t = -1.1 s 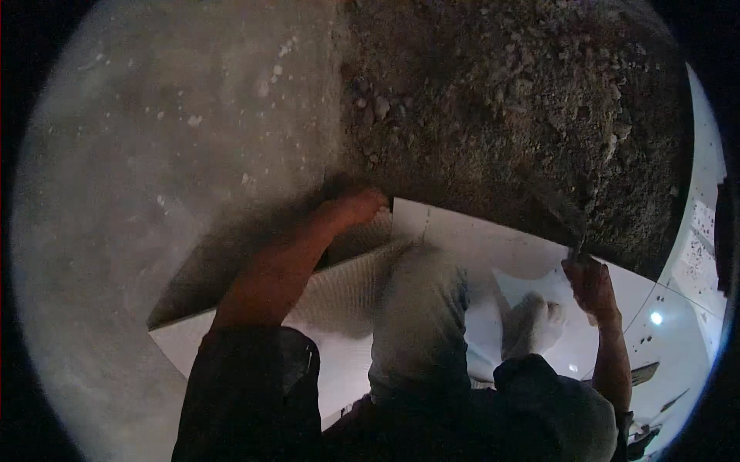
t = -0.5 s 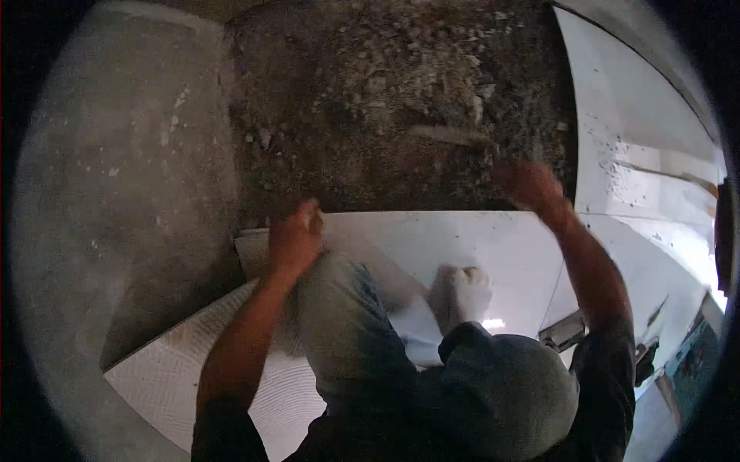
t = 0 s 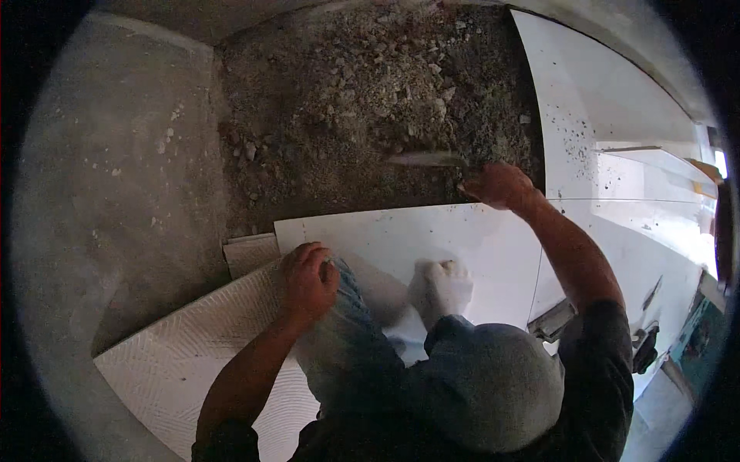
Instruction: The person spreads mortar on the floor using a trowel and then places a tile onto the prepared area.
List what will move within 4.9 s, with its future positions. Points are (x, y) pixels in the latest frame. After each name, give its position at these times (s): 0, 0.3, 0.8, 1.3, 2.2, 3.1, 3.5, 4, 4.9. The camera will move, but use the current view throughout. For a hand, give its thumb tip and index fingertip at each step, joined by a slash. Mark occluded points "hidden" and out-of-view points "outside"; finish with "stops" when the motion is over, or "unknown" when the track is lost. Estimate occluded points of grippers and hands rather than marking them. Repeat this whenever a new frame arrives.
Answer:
pointed trowel with wooden handle: (449, 165) (460, 170) (468, 165) (493, 193) (513, 189) (538, 190) (539, 184) (508, 189) (443, 148)
right hand: (470, 189)/(484, 188) (478, 197)/(488, 195) (485, 195)/(497, 195) (504, 205)/(516, 195) (532, 202)/(546, 205) (554, 216)/(569, 220) (553, 206)/(567, 206) (483, 212)/(492, 206) (432, 177)/(441, 173)

